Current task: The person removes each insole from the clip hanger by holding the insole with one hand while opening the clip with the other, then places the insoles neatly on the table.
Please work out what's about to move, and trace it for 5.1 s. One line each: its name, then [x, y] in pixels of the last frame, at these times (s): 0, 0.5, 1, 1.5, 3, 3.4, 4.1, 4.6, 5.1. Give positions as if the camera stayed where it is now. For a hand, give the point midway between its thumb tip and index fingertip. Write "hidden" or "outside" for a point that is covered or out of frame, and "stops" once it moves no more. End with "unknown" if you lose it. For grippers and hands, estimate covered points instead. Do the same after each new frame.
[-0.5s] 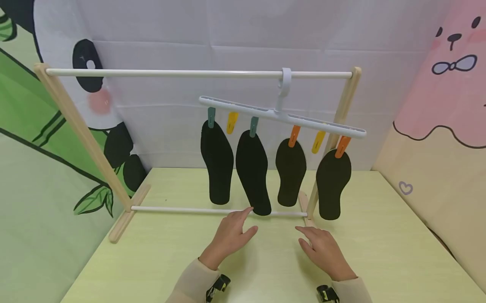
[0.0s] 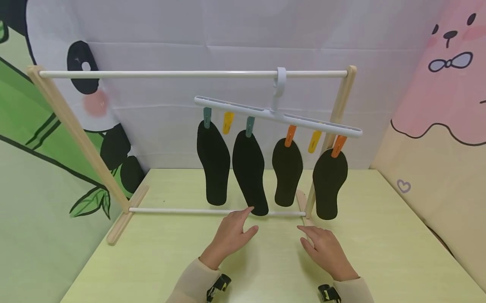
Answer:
left hand: [248, 216] [252, 215] [267, 214] [269, 208] [279, 196] [281, 188] [284, 182] [285, 180] [288, 177]
right hand: [292, 231] [296, 232] [303, 230] [308, 229] [317, 224] [320, 219] [329, 210] [335, 205] [329, 204]

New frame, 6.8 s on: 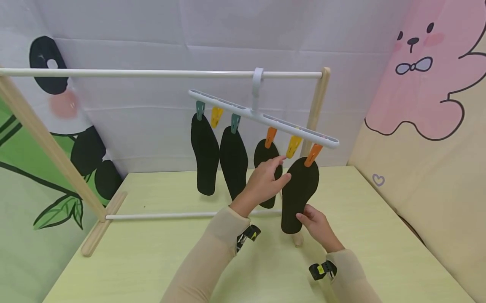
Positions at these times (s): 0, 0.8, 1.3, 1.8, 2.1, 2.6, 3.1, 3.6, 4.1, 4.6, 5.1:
black insole: [298, 194] [288, 202] [286, 204] [286, 205] [286, 206] [281, 203] [269, 202] [266, 202] [270, 204] stops
white clip hanger with colored pegs: [256, 116] [258, 116] [259, 116] [258, 116] [258, 116] [246, 116] [230, 116] [222, 117] [224, 116] [220, 116] [218, 116]
left hand: [281, 165] [288, 164] [295, 162] [300, 160] [302, 159] [291, 155] [279, 153] [276, 151] [278, 151] [273, 155] [273, 154]
right hand: [289, 212] [275, 222] [273, 226] [274, 227] [274, 227] [273, 227] [264, 228] [259, 222] [258, 225] [260, 228] [263, 228]

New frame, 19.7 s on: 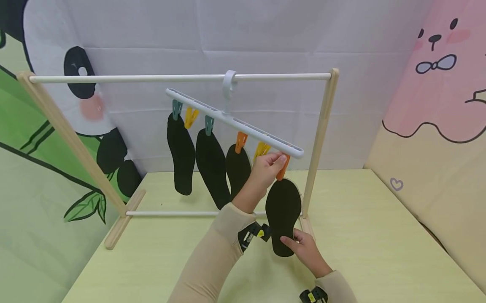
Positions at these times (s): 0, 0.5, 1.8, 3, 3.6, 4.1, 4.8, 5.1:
black insole: [283, 215] [284, 216] [289, 216] [297, 216] [301, 216] [304, 216] [307, 215] [309, 215]
right hand: [274, 236] [275, 236] [279, 236] [284, 235] [289, 236] [291, 236] [294, 234] [295, 235]

